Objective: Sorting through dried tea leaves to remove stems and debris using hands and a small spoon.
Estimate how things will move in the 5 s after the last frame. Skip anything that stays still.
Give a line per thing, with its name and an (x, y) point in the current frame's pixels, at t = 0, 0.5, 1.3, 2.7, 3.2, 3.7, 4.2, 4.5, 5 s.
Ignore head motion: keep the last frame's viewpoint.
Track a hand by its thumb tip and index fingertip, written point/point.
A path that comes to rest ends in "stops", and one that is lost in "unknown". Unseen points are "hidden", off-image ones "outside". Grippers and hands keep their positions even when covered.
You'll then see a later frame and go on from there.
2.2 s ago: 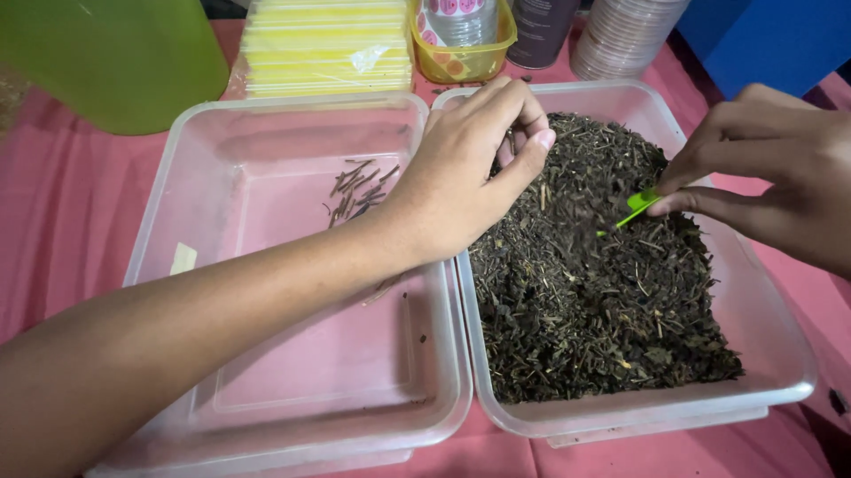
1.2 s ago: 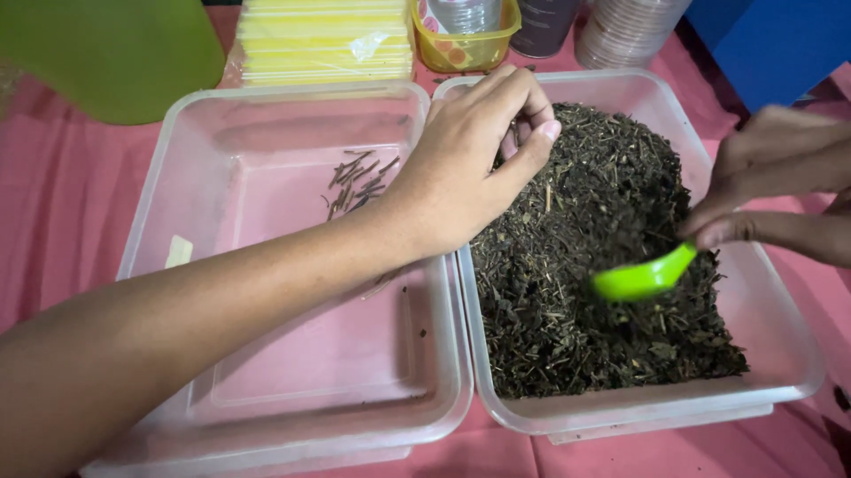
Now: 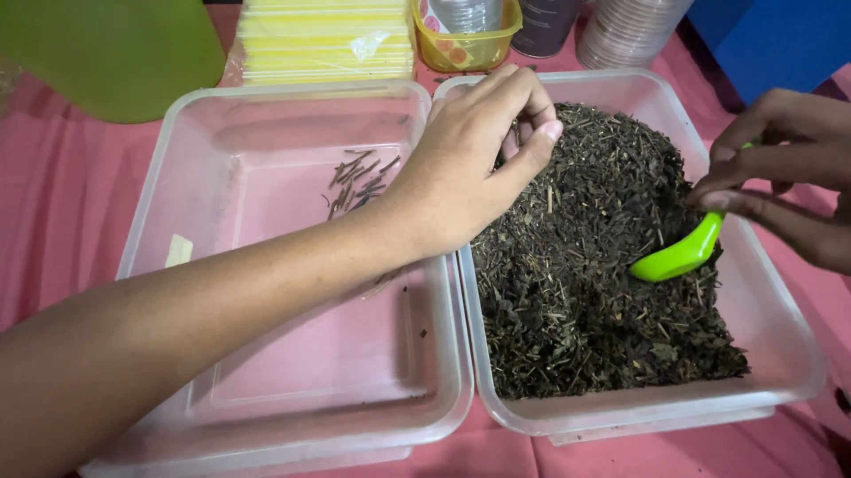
green plastic spoon: (689, 248) (693, 248) (680, 210) (629, 138) (675, 190) (663, 253) (654, 169) (616, 143) (663, 141)
left hand: (553, 135)/(542, 136) (554, 136)/(544, 140) (557, 133)/(540, 139) (547, 120)/(532, 128) (550, 123)/(535, 133) (547, 128)/(533, 136) (545, 125)/(534, 132) (541, 121)/(530, 121) (560, 144)/(547, 134)
right hand: (703, 200)/(684, 196) (701, 216)/(706, 200) (700, 176)/(680, 171) (727, 142)/(685, 128) (737, 149)/(695, 163) (680, 213)/(697, 238) (663, 166)/(668, 162) (677, 152)/(679, 119) (718, 120)/(723, 115)

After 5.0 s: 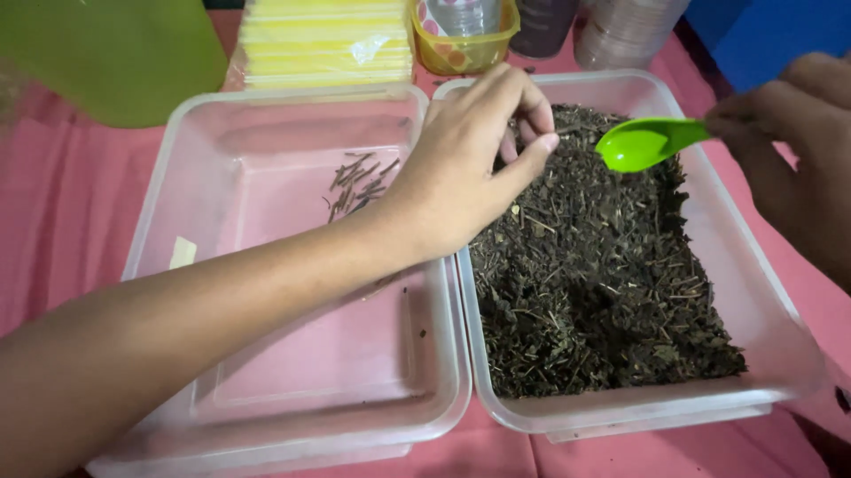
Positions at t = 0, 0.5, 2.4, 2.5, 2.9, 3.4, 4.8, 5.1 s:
green plastic spoon: (656, 139) (631, 149) (631, 149) (643, 161) (648, 124) (710, 141) (673, 122) (639, 199)
left hand: (553, 143)/(540, 134) (589, 182)/(575, 163) (566, 164)/(576, 101) (561, 169)/(567, 118) (543, 133)/(542, 127) (563, 195)/(560, 176) (568, 175)/(573, 155) (566, 176)/(573, 154)
right hand: (710, 118)/(715, 113) (593, 211)/(609, 185) (675, 168)/(703, 123) (679, 167)/(706, 131) (698, 121)/(716, 138) (746, 155)/(770, 169) (719, 117)/(706, 122) (659, 212)/(666, 214)

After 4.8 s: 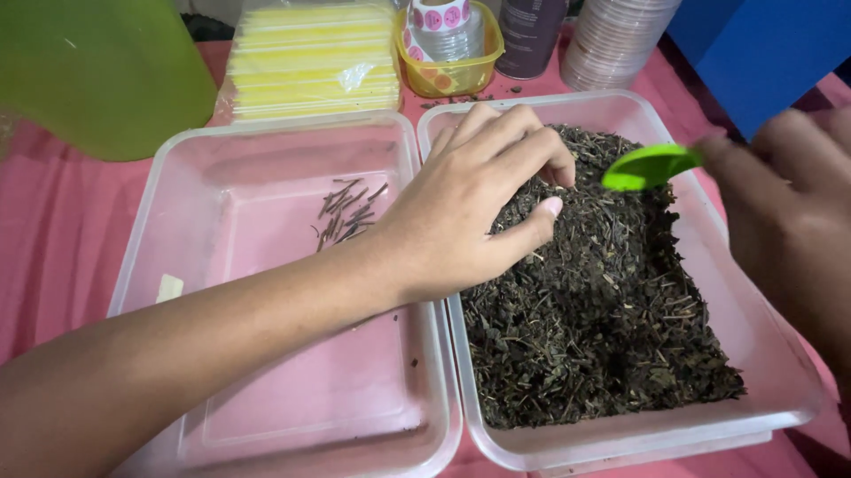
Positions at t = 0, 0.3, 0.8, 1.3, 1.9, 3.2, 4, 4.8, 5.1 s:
green plastic spoon: (653, 165) (633, 234) (644, 229) (647, 167) (607, 245) (668, 139) (617, 194) (645, 196) (657, 214)
left hand: (557, 206)/(561, 186) (555, 207)/(560, 185) (570, 232)/(561, 195) (568, 248)/(553, 221) (560, 237)/(554, 220) (561, 233)/(569, 211) (548, 203)/(550, 160) (556, 214)/(562, 160) (573, 237)/(572, 198)
right hand: (709, 140)/(696, 144) (654, 234)/(661, 235) (668, 211)/(659, 232) (706, 158)/(686, 151) (646, 241)/(641, 228) (743, 151)/(727, 118) (669, 216)/(632, 186) (689, 200)/(671, 210) (683, 210)/(670, 227)

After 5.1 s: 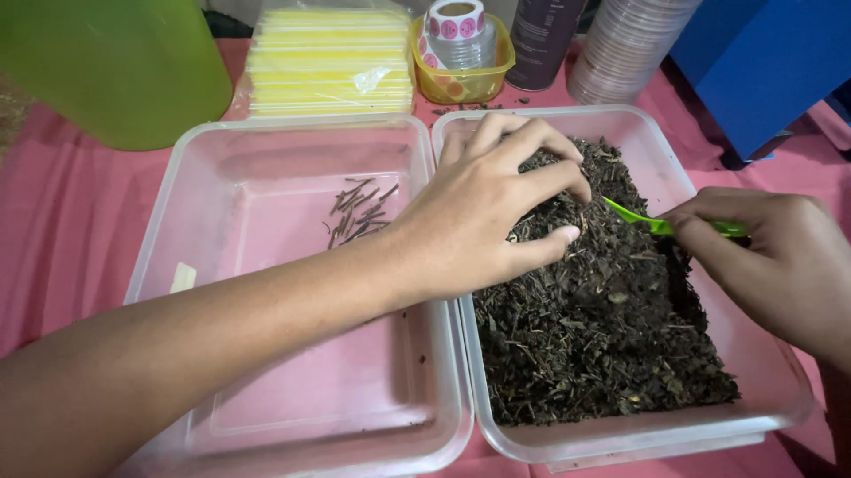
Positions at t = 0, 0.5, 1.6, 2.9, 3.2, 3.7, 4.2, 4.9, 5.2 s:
green plastic spoon: (656, 223) (618, 186) (596, 144) (585, 178) (614, 131) (601, 169) (622, 186) (622, 187) (603, 150)
left hand: (579, 239)/(579, 202) (568, 215)/(565, 192) (539, 162)/(546, 148) (539, 163)/(544, 153) (534, 155)/(537, 147) (539, 164)/(542, 153) (536, 186)/(548, 168) (533, 198)/(543, 196) (505, 118)/(527, 126)
right hand: (680, 220)/(668, 235) (667, 211)/(634, 166) (632, 147)/(621, 138) (652, 168)/(621, 145) (664, 144)/(652, 115) (646, 173)/(636, 187) (637, 178)/(624, 187) (634, 177)/(626, 189) (650, 167)/(638, 132)

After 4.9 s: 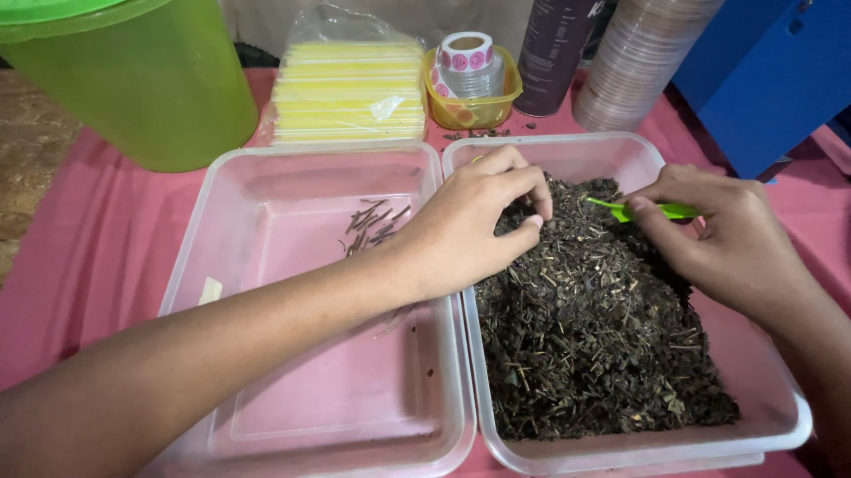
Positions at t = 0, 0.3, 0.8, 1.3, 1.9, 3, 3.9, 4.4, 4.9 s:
green plastic spoon: (622, 211) (605, 175) (560, 167) (543, 184) (600, 190) (601, 202) (576, 371) (602, 307) (609, 281)
left hand: (536, 221)/(545, 220) (510, 147)/(531, 154) (451, 98)/(513, 151) (458, 94)/(525, 157) (520, 159)/(522, 170) (548, 257)/(539, 242) (520, 152)/(512, 178) (517, 153)/(528, 176) (522, 159)/(523, 170)
right hand: (634, 202)/(626, 213) (649, 192)/(638, 159) (631, 181)/(583, 148) (570, 185)/(536, 175) (619, 176)/(590, 183) (621, 186)/(593, 194) (628, 339)/(572, 344) (675, 278)/(614, 277) (657, 233)/(609, 250)

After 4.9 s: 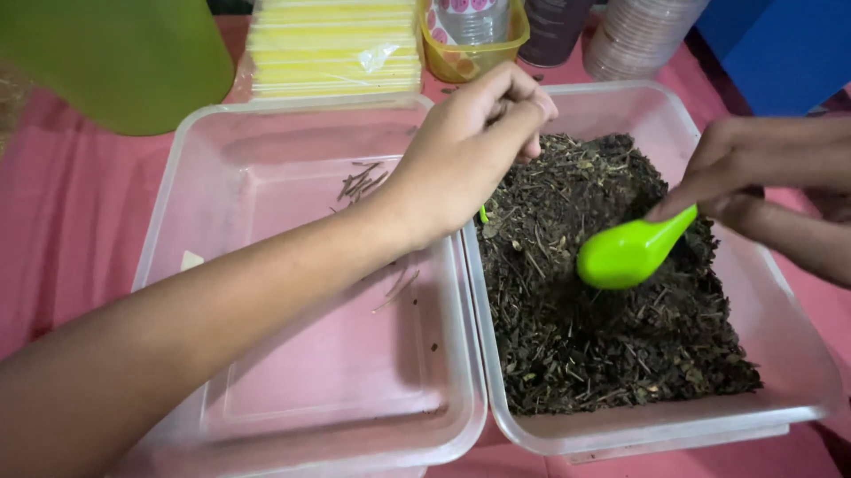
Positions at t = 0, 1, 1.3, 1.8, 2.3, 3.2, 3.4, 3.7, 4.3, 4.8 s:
green plastic spoon: (638, 246) (666, 154) (646, 218) (634, 239) (708, 173) (712, 110) (681, 141) (653, 152) (683, 155) (683, 155)
left hand: (546, 110)/(546, 123) (551, 278)/(542, 260) (537, 262)/(545, 256) (504, 291)/(520, 284) (552, 260)/(544, 259) (559, 235)/(542, 236) (569, 203)/(557, 205) (573, 189)/(567, 188) (581, 194)/(577, 190) (576, 173)/(586, 171)
right hand: (695, 192)/(639, 212) (744, 116)/(691, 122) (701, 168)/(651, 179) (675, 195)/(642, 196) (790, 129)/(746, 134) (790, 78)/(781, 97) (734, 118)/(743, 139) (688, 135)/(718, 148) (646, 172)/(647, 165) (679, 287)/(685, 278)

